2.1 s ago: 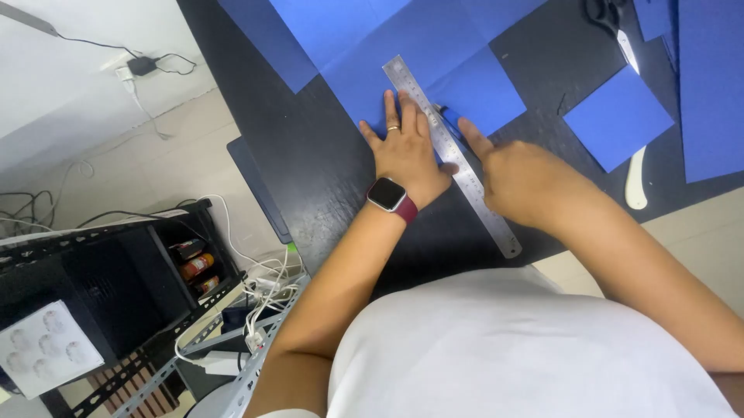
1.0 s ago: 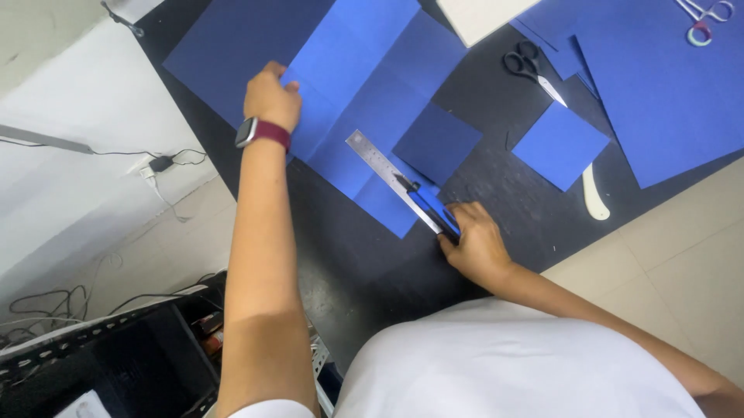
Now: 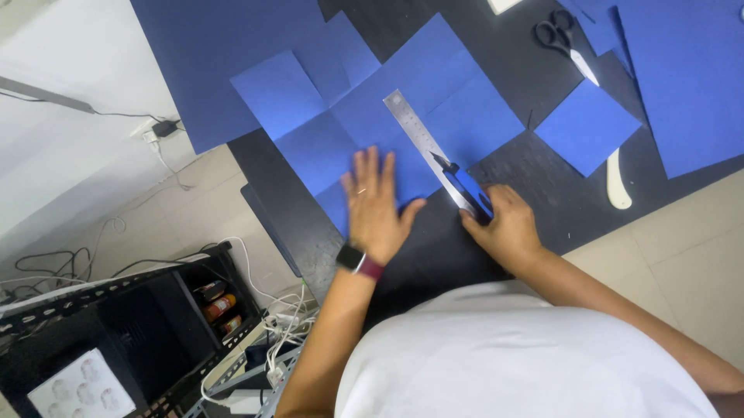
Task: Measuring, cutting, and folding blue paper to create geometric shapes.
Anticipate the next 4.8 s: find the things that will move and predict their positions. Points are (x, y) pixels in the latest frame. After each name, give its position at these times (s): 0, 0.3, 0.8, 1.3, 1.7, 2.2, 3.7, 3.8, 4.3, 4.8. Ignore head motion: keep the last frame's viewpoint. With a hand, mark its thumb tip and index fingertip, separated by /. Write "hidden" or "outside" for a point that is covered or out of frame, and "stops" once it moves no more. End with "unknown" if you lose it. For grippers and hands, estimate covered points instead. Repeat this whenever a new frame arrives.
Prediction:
blue utility knife: (464, 186) (466, 149) (484, 135) (550, 95) (541, 74) (450, 146) (445, 132) (443, 131) (444, 135) (446, 147)
left hand: (424, 202)/(391, 153) (458, 196)/(410, 134) (459, 192)/(409, 132) (457, 190)/(407, 131) (456, 189)/(407, 129) (454, 189)/(408, 131) (460, 188)/(406, 128) (460, 188)/(407, 127) (460, 187)/(407, 127) (456, 190)/(414, 134)
right hand: (464, 212)/(481, 201) (481, 179)/(479, 147) (486, 160)/(495, 128) (517, 133)/(524, 126) (530, 112)/(539, 126) (470, 178)/(457, 142) (474, 156)/(455, 122) (473, 156)/(455, 121) (476, 171)/(456, 128) (481, 184)/(463, 151)

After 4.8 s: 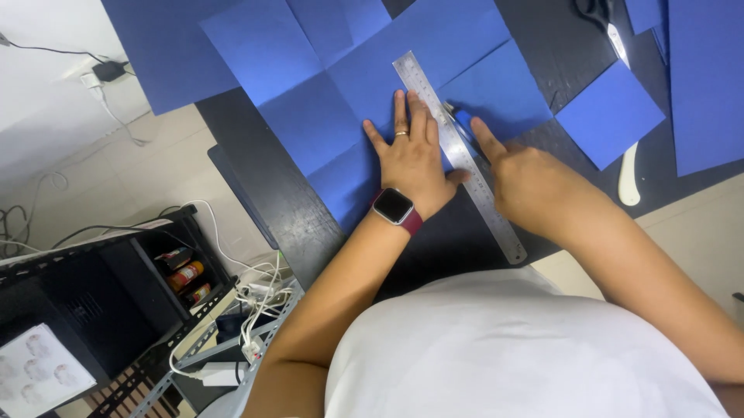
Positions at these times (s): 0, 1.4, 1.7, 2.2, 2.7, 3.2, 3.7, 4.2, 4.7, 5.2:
creased blue paper sheet: (372, 81) (372, 81) (372, 85) (359, 93) (408, 77) (406, 104) (406, 104) (422, 59) (441, 38) (441, 38)
steel ruler: (460, 158) (460, 158) (460, 158) (461, 165) (509, 179) (541, 174) (543, 159) (440, 142) (432, 150) (430, 144)
blue utility knife: (468, 131) (616, 47) (658, 94) (453, 135) (531, 176) (576, 148) (620, 127) (497, 111) (490, 136) (459, 131)
large dark blue paper sheet: (169, 41) (169, 41) (169, 41) (169, 41) outside outside outside (220, 10) stops
small blue paper square: hidden (512, 96) (570, 105) stops
left hand: (468, 177)/(427, 110) (470, 178)/(423, 108) (408, 115)/(356, 70) (307, 121)/(254, 80) (345, 88)/(297, 18) (283, 88)/(205, 80) (201, 27)/(155, 22) (377, 144)/(365, 130) (443, 176)/(405, 110) (450, 177)/(401, 103)
right hand: (506, 178)/(487, 136) (553, 109)/(582, 96) (591, 136)/(627, 135) (458, 173)/(469, 141) (515, 209)/(538, 194) (542, 193)/(559, 179) (553, 175)/(576, 166) (458, 166)/(472, 148) (486, 169)/(490, 168) (481, 175)/(467, 128)

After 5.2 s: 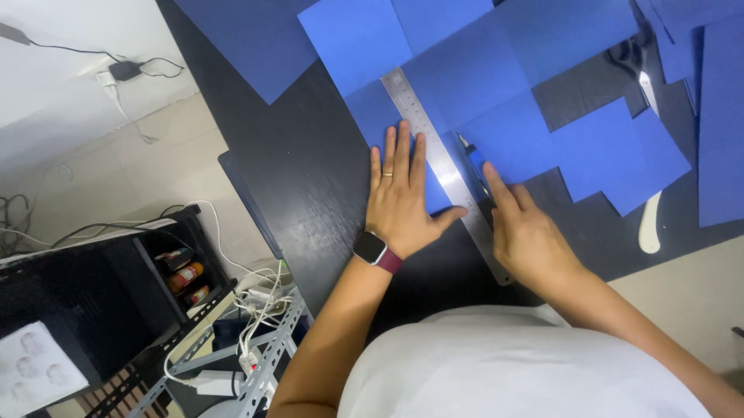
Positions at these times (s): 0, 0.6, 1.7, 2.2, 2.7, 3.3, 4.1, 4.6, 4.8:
creased blue paper sheet: (465, 75) (465, 75) (465, 75) (465, 75) (465, 75) (465, 75) (468, 63) (437, 69) (418, 75)
steel ruler: (449, 178) (446, 173) (453, 169) (453, 169) (453, 169) (453, 169) (453, 169) (452, 172) (464, 179)
blue utility knife: (480, 168) (473, 168) (474, 157) (483, 154) (485, 161) (478, 168) (534, 218) (483, 191) (504, 195)
left hand: (467, 212)/(422, 136) (465, 209)/(418, 135) (467, 210)/(425, 132) (471, 205)/(428, 127) (472, 209)/(431, 129) (465, 204)/(432, 128) (440, 125)/(400, 80) (340, 21)/(327, 2) (303, 79)/(294, 72)
right hand: (499, 214)/(488, 166) (499, 214)/(486, 166) (501, 206)/(486, 155) (530, 196)/(483, 138) (526, 204)/(497, 154) (503, 220)/(485, 165) (517, 262)/(546, 237) (486, 232)/(499, 201) (505, 232)/(523, 210)

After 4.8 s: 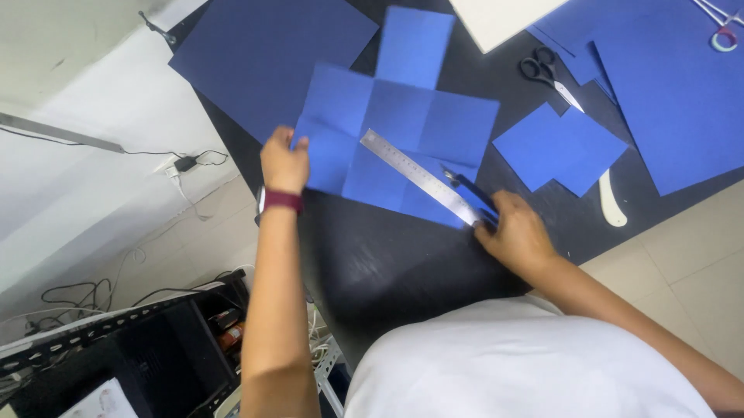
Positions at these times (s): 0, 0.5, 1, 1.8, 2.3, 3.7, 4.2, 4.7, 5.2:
creased blue paper sheet: (395, 122) (374, 143) (368, 133) stops
blue utility knife: (473, 197) (482, 218) (484, 217) (440, 164) (437, 163) (427, 147) (425, 149) (450, 185) (507, 104)
left hand: (303, 138)/(297, 135) (351, 241)/(319, 224) (439, 205)/(397, 160) (441, 202)/(406, 151) (441, 201)/(406, 153) (446, 198)/(399, 148) (447, 195)/(399, 147) (444, 199)/(406, 153) (441, 200)/(402, 155)
right hand: (481, 229)/(492, 207) (482, 240)/(496, 225) (469, 242)/(487, 229) (465, 195)/(448, 161) (463, 193)/(446, 160) (457, 160)/(432, 136) (455, 173)/(430, 139) (486, 216)/(463, 184) (509, 145)/(527, 133)

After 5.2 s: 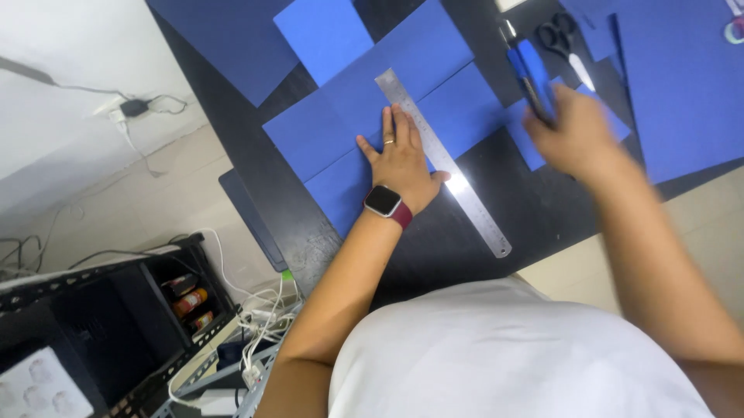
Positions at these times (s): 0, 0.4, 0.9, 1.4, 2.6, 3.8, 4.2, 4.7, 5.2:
creased blue paper sheet: (370, 91) (370, 91) (370, 91) (370, 91) (405, 68) stops
steel ruler: (444, 163) (444, 163) (444, 163) (444, 163) (428, 176) (431, 170) stops
blue utility knife: (529, 75) (500, 68) (509, 63) (628, 57) (444, 209) (423, 133) (420, 133) (417, 124) (417, 120)
small blue paper square: (462, 110) (463, 110) (463, 111) (572, 96) (571, 104) stops
left hand: (445, 175)/(408, 121) (445, 177)/(409, 122) (446, 176)/(408, 122) (449, 175)/(406, 115) (388, 180)/(361, 143) (435, 182)/(383, 123) (434, 181)/(381, 121) (436, 185)/(385, 121) (443, 179)/(383, 119)
right hand: (525, 121)/(543, 111) (494, 113)/(511, 100) (499, 116)/(512, 102) (616, 109)/(622, 100) (451, 222)/(454, 209) (454, 168)/(436, 131) (452, 167)/(433, 131) (447, 159)/(433, 124) (456, 141)/(424, 111)

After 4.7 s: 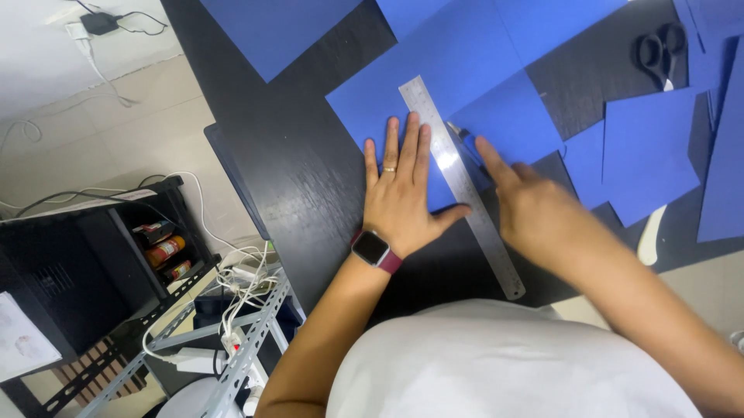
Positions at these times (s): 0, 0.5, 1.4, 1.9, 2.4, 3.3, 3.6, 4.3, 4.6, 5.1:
steel ruler: (463, 188) (463, 188) (463, 188) (463, 188) (457, 175) (475, 201) (733, 96) outside stops
blue utility knife: (473, 151) (483, 157) (479, 166) (515, 229) (527, 252) (563, 207) outside outside stops
small blue paper square: hidden hidden hidden hidden (426, 191) (439, 185) (428, 175) (416, 205) (497, 190) (645, 163)
left hand: (471, 213)/(426, 128) (480, 206)/(425, 124) (470, 208)/(428, 123) (476, 207)/(430, 125) (441, 237)/(393, 168) (441, 238)/(390, 171) (436, 208)/(375, 158) (395, 224)/(373, 177) (413, 193)/(354, 151) (383, 129)/(367, 103)
right hand: (497, 195)/(486, 144) (518, 185)/(482, 131) (506, 210)/(480, 148) (545, 274)/(513, 206) (511, 279)/(536, 254) (528, 250)/(538, 217) (729, 160)/outside (532, 173)/(541, 141) (538, 188)/(542, 135) (685, 110)/(699, 82)

